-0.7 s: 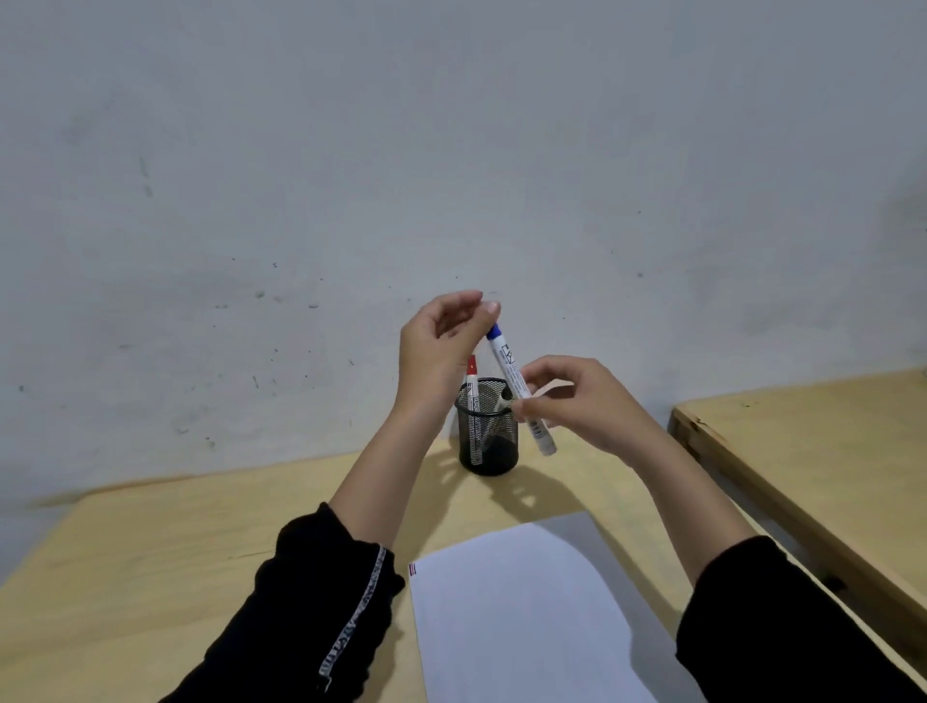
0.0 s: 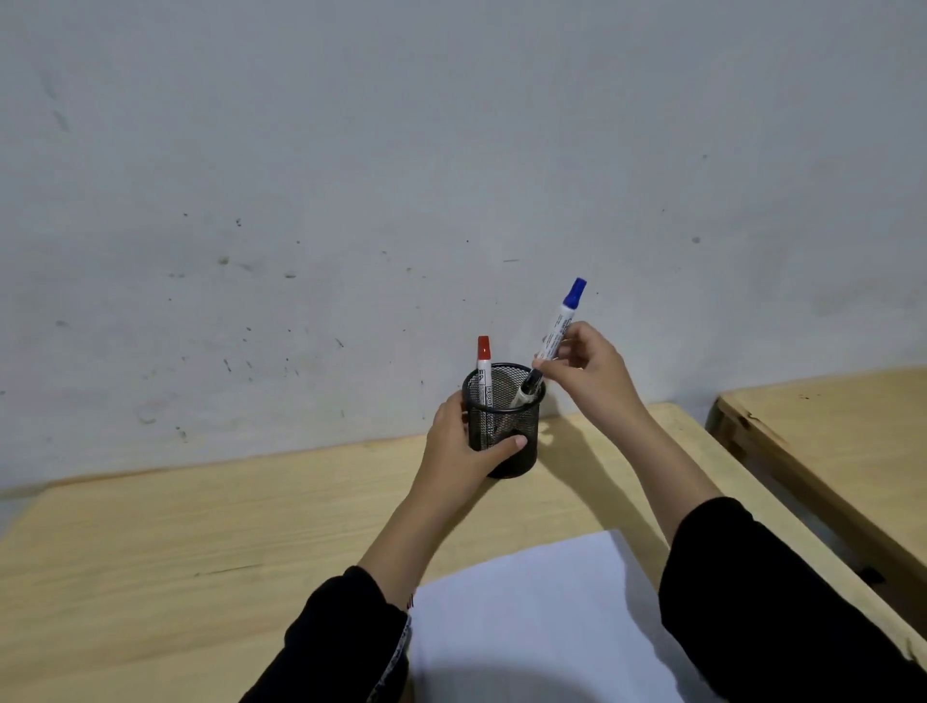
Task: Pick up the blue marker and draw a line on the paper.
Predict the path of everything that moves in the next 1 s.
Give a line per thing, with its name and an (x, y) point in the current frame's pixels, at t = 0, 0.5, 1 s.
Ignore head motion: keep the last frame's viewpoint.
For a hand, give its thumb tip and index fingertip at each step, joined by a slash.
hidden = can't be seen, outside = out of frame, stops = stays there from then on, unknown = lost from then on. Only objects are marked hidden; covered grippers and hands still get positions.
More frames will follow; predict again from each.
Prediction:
blue-capped white marker: (555, 335) (546, 358) (534, 382)
right hand: (535, 360)/(546, 350) (536, 363)/(533, 363) (537, 370)/(541, 367)

